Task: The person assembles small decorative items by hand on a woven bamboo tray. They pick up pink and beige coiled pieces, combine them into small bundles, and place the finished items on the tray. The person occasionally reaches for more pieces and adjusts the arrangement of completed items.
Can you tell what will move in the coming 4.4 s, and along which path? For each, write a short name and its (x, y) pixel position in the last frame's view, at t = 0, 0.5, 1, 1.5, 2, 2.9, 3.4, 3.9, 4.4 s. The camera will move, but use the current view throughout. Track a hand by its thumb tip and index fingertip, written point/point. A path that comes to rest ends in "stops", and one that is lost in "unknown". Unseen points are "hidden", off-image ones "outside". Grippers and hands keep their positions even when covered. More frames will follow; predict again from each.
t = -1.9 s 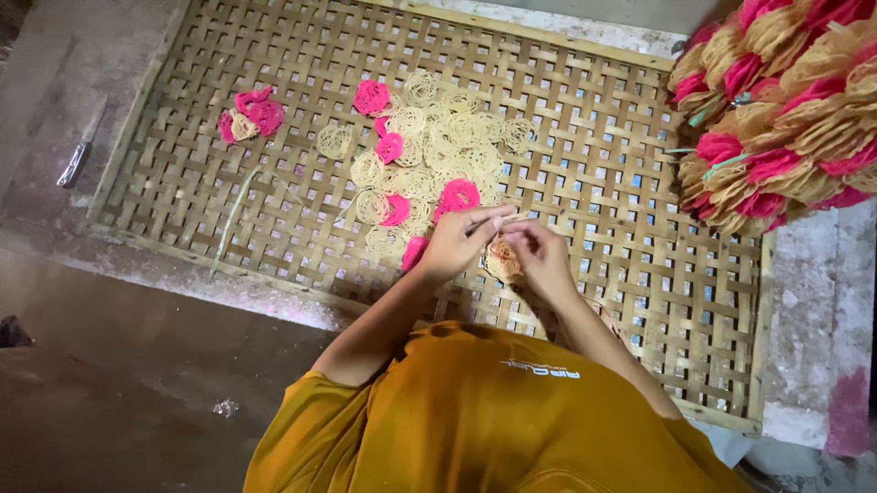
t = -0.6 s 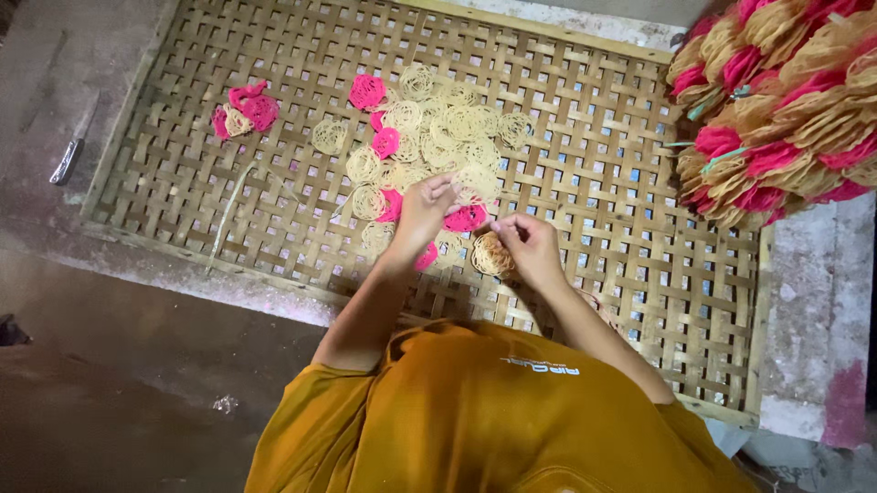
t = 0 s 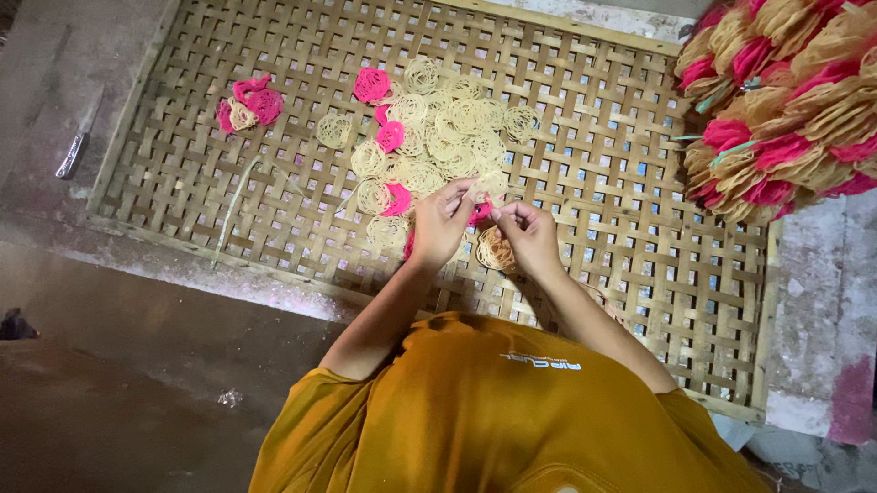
beige coil: (488, 189) (488, 188) (502, 243) hidden hidden hidden hidden hidden hidden
pink coil: hidden hidden hidden (458, 204) (474, 197) (499, 233) (494, 243) stops
beige coil: hidden hidden hidden hidden hidden hidden hidden (447, 135) (477, 192)
left hand: (471, 195)/(478, 182) (471, 196)/(478, 182) (493, 229)/(512, 212) (460, 219)/(458, 182) (462, 191)/(474, 179) (492, 223)/(511, 209) (443, 140)/(452, 121) (452, 145)/(455, 126) (460, 191)/(473, 184)
right hand: (493, 213)/(492, 219) (493, 212)/(490, 218) (537, 225)/(531, 205) (513, 228)/(510, 220) (490, 221)/(489, 225) (520, 224)/(515, 209) (512, 224)/(503, 221) (494, 218)/(484, 218) (493, 222)/(486, 224)

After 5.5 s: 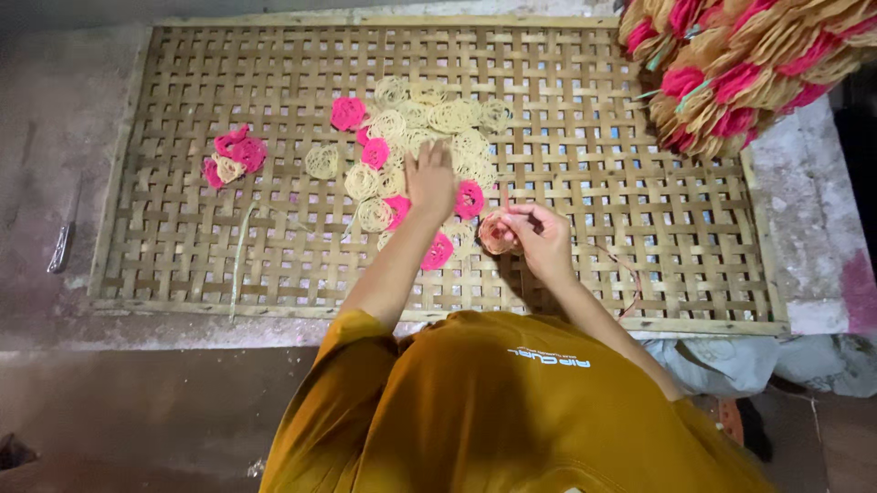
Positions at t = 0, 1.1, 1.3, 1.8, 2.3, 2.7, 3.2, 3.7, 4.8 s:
beige coil: (430, 153) (487, 236) (485, 237) (484, 239) hidden hidden hidden hidden hidden
beige coil: hidden hidden hidden (445, 168) (472, 177) (486, 200) (489, 238) hidden hidden
beige coil: hidden hidden hidden hidden hidden (488, 174) (488, 174) (475, 159) (495, 228)
left hand: (461, 168)/(454, 133) (481, 208)/(495, 190) (474, 195)/(488, 169) (467, 183)/(465, 166) (459, 175)/(462, 160) (477, 211)/(491, 193) (483, 191)/(496, 170) (487, 161)/(486, 143) (481, 209)/(487, 185)
right hand: (509, 217)/(503, 213) (510, 209)/(506, 193) (499, 211)/(491, 208) (501, 210)/(493, 208) (487, 210)/(483, 212) (486, 205)/(478, 205) (500, 217)/(491, 215) (505, 208)/(498, 211) (508, 206)/(500, 202)

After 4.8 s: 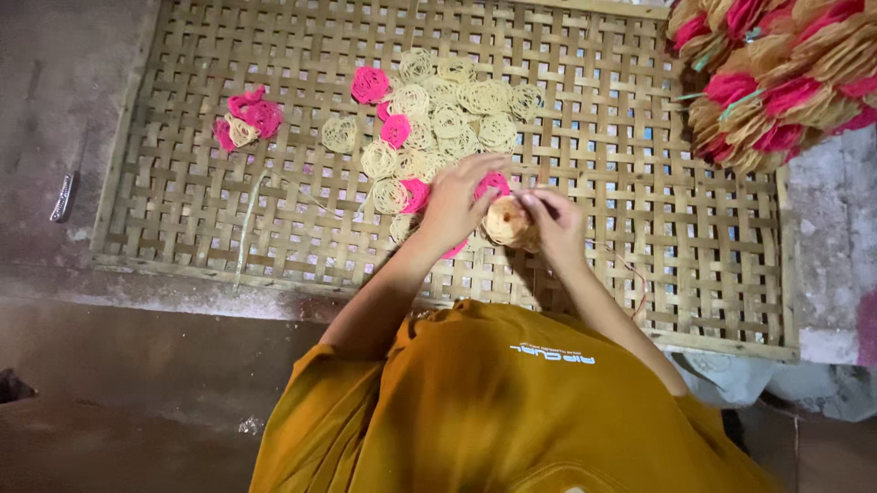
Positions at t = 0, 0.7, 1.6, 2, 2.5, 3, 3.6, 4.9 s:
string of threaded coils: (510, 223) (491, 229) (490, 227) (494, 234) (496, 224) (489, 227) stops
beige coil: hidden (473, 170) (480, 177) (494, 199) (493, 223) hidden hidden hidden
beige coil: hidden hidden hidden hidden hidden (453, 168) (466, 178) (483, 198)
left hand: (497, 198)/(506, 174) (461, 168)/(466, 161) (464, 187)/(466, 177) (496, 207)/(510, 193) (442, 170)/(447, 160) (437, 162)/(446, 154) (459, 179)/(465, 161) (469, 209)/(482, 192)
right hand: (524, 198)/(517, 193) (492, 201)/(487, 205) (497, 198)/(492, 206) (509, 206)/(500, 202) (511, 208)/(505, 203) (486, 202)/(481, 207) (475, 203)/(471, 210) (483, 200)/(474, 202)

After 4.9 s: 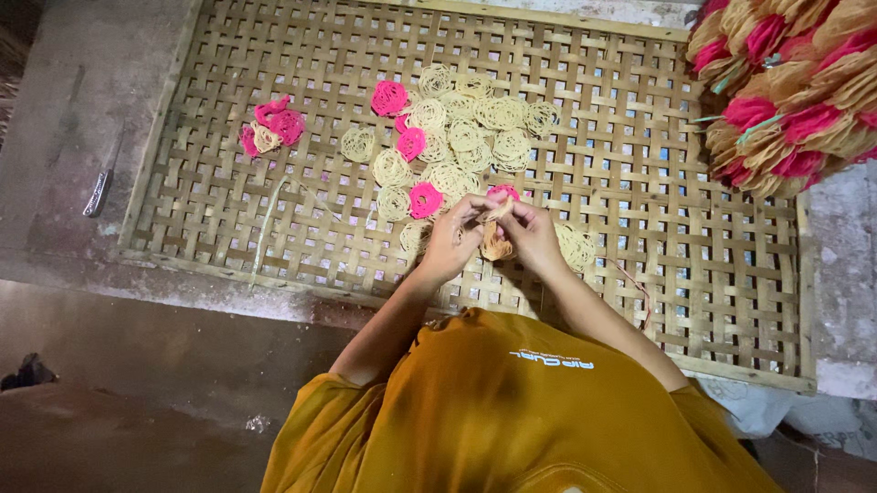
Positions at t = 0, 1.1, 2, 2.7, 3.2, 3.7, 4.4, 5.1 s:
beige coil: (496, 210) (501, 235) hidden hidden hidden hidden hidden hidden
beige coil: hidden hidden (485, 210) (499, 234) hidden hidden hidden hidden
beige coil: hidden hidden hidden hidden (466, 190) (489, 204) (498, 205) (499, 231)
left hand: (482, 220)/(494, 204) (482, 230)/(486, 198) (473, 205)/(490, 190) (483, 223)/(501, 180) (460, 198)/(472, 188) (485, 212)/(500, 195) (488, 218)/(500, 194) (488, 222)/(509, 198)
right hand: (496, 212)/(487, 213) (510, 216)/(502, 213) (489, 223)/(486, 232) (513, 214)/(504, 212) (498, 223)/(488, 226) (493, 216)/(487, 227) (498, 213)/(492, 227) (523, 212)/(521, 193)

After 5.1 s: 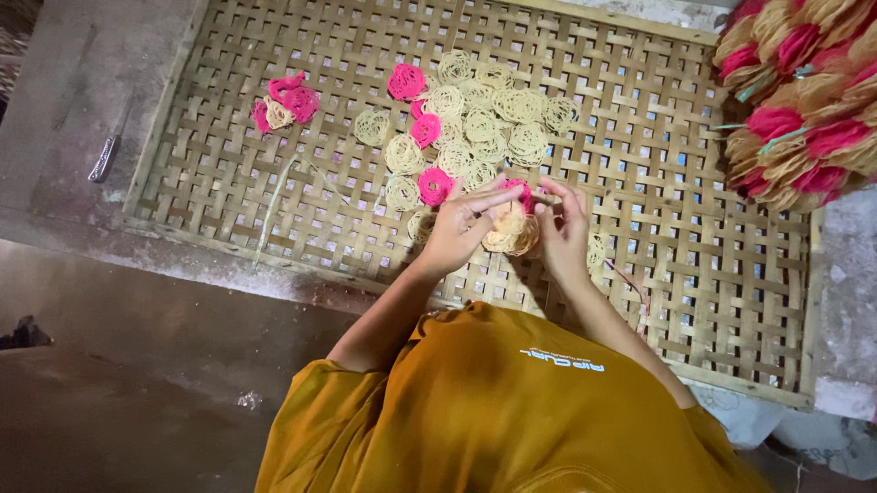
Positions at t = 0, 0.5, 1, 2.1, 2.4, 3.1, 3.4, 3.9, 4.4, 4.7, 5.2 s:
string of threaded coils: (513, 230) (504, 229) (497, 234) (504, 232) (508, 227) (495, 233) (493, 232) (500, 234) (511, 224) (539, 231) (560, 232)
beige coil: hidden (448, 156) (492, 183) (500, 220) (504, 225) hidden hidden hidden hidden hidden hidden
pink coil: (456, 251) (456, 251) (456, 251) (456, 251) (456, 245) (475, 196) (480, 199) (485, 215) (498, 222) (497, 224) hidden
beige coil: hidden hidden hidden hidden hidden hidden hidden hidden (437, 212) (440, 213) (464, 205)
left hand: (497, 216)/(520, 193) (460, 163)/(466, 137) (474, 179)/(489, 158) (491, 213)/(516, 185) (463, 249)/(457, 212) (459, 198)/(473, 181) (464, 201)/(476, 182) (470, 213)/(491, 193) (447, 209)/(445, 177) (442, 218)/(431, 196) (448, 203)/(460, 184)
right hand: (532, 209)/(531, 190) (520, 211)/(513, 207) (498, 210)/(490, 218) (515, 208)/(509, 200) (526, 207)/(519, 206) (499, 220)/(495, 226) (496, 220)/(491, 225) (509, 214)/(499, 210) (527, 198)/(520, 194) (511, 215)/(506, 212) (481, 220)/(481, 219)

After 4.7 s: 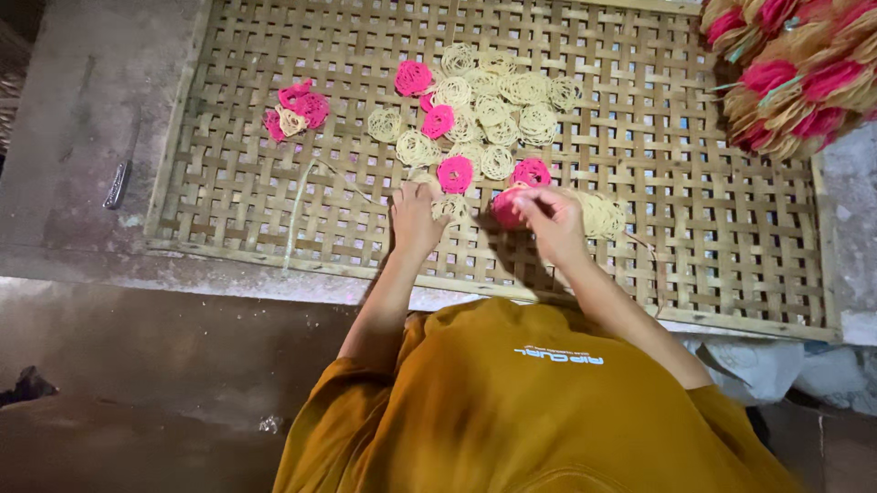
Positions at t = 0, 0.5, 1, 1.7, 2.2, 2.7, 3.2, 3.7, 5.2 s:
string of threaded coils: (548, 212) (568, 211) (571, 214) (558, 219) (571, 223) (573, 222) (564, 224) stops
beige coil: (447, 208) (472, 195) (497, 197) (508, 210) hidden hidden hidden hidden hidden
beige coil: (423, 183) (423, 183) (423, 183) (421, 182) (444, 191) (472, 185) (493, 199) hidden hidden
beige coil: (417, 148) (417, 148) (417, 148) (417, 148) (417, 148) (417, 148) (417, 148) (414, 149) (497, 205)
left hand: (448, 214)/(435, 193) (456, 196)/(465, 176) (488, 194)/(494, 183) (450, 197)/(446, 167) (437, 191)/(447, 178) (464, 200)/(473, 185) (479, 200)/(490, 187) (423, 167)/(403, 129) (435, 175)/(423, 143)
right hand: (519, 201)/(514, 199) (489, 209)/(489, 208) (502, 204)/(502, 203) (524, 200)/(519, 195) (483, 216)/(484, 216) (480, 208)/(482, 206) (511, 200)/(509, 187) (515, 203)/(506, 201) (517, 202)/(508, 202)

